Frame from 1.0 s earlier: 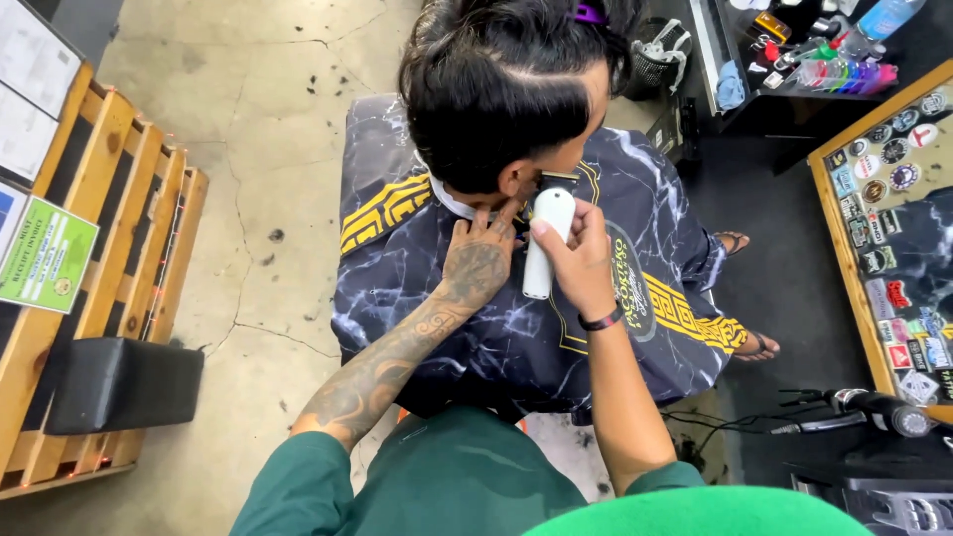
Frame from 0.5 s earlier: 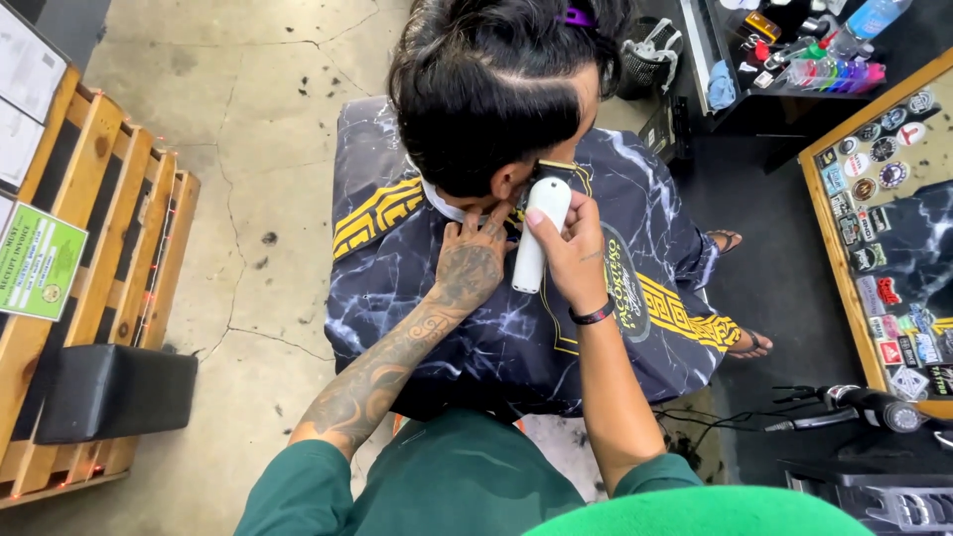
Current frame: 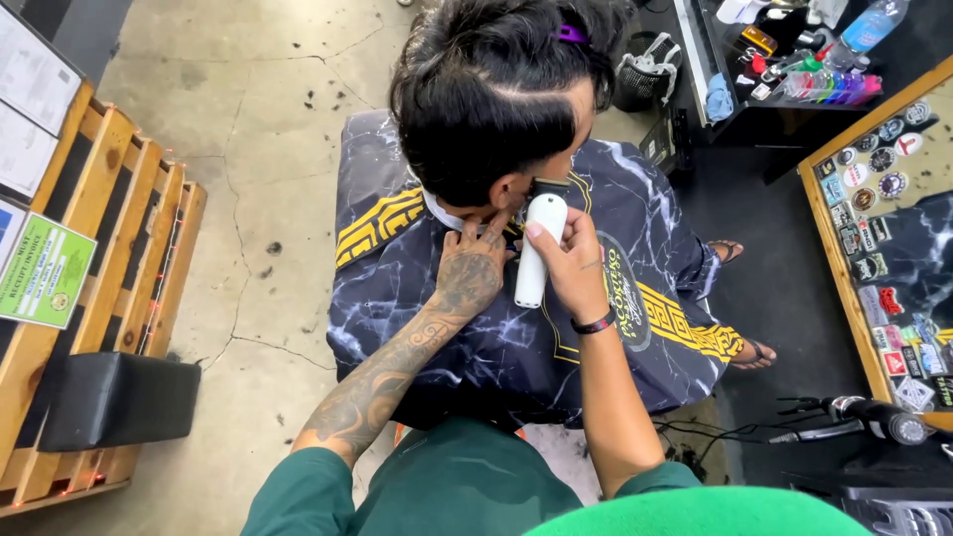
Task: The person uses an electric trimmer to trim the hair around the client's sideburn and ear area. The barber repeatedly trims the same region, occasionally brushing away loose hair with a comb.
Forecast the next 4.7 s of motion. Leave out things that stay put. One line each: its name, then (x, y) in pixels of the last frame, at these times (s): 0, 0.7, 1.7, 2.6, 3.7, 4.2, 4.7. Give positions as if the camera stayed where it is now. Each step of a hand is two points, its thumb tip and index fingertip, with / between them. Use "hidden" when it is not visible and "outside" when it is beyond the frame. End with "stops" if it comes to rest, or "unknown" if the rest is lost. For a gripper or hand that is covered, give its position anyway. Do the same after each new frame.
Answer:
right hand: (532, 226)/(553, 209) (527, 248)/(548, 227) (527, 232)/(550, 210) (530, 229)/(551, 207) (530, 227)/(550, 207) (530, 231)/(548, 211) (524, 233)/(549, 206)

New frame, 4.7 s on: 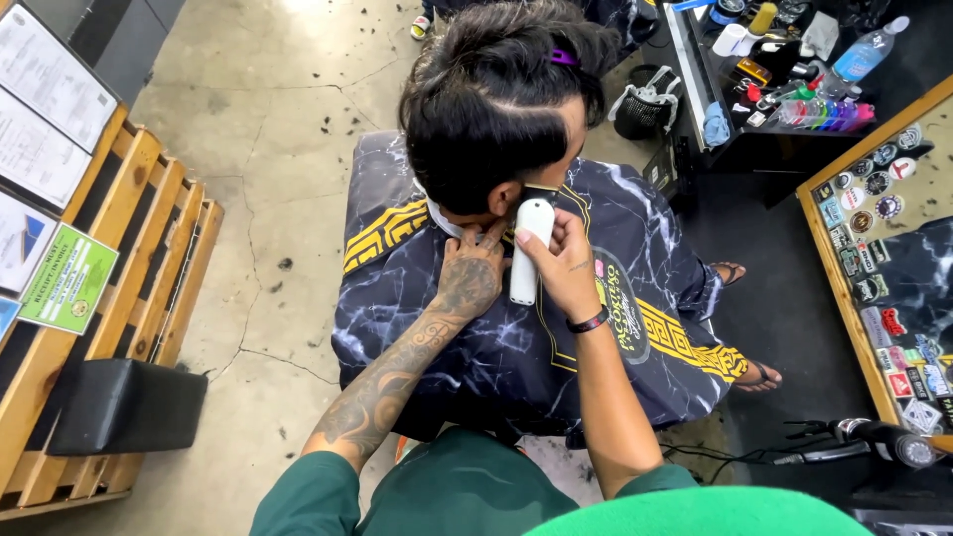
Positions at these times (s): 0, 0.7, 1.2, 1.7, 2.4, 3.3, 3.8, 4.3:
white electric hair trimmer: (530, 246) (537, 251) (561, 342) (548, 279) (537, 239) (531, 244) (639, 337) (693, 415)
small blue and white hair brush: hidden hidden (535, 217) (522, 234) hidden hidden (534, 191) (574, 314)
left hand: (510, 262)/(492, 259) (511, 262)/(493, 256) (520, 236)/(511, 228) (516, 259)/(503, 250) (507, 260)/(495, 250) (508, 260)/(493, 254) (524, 226)/(514, 217) (558, 319)/(534, 323)
right hand: (522, 236)/(546, 214) (531, 234)/(549, 216) (547, 344)/(554, 312) (535, 271)/(550, 247) (528, 229)/(549, 213) (521, 238)/(548, 213) (637, 328)/(645, 307) (717, 400)/(686, 381)

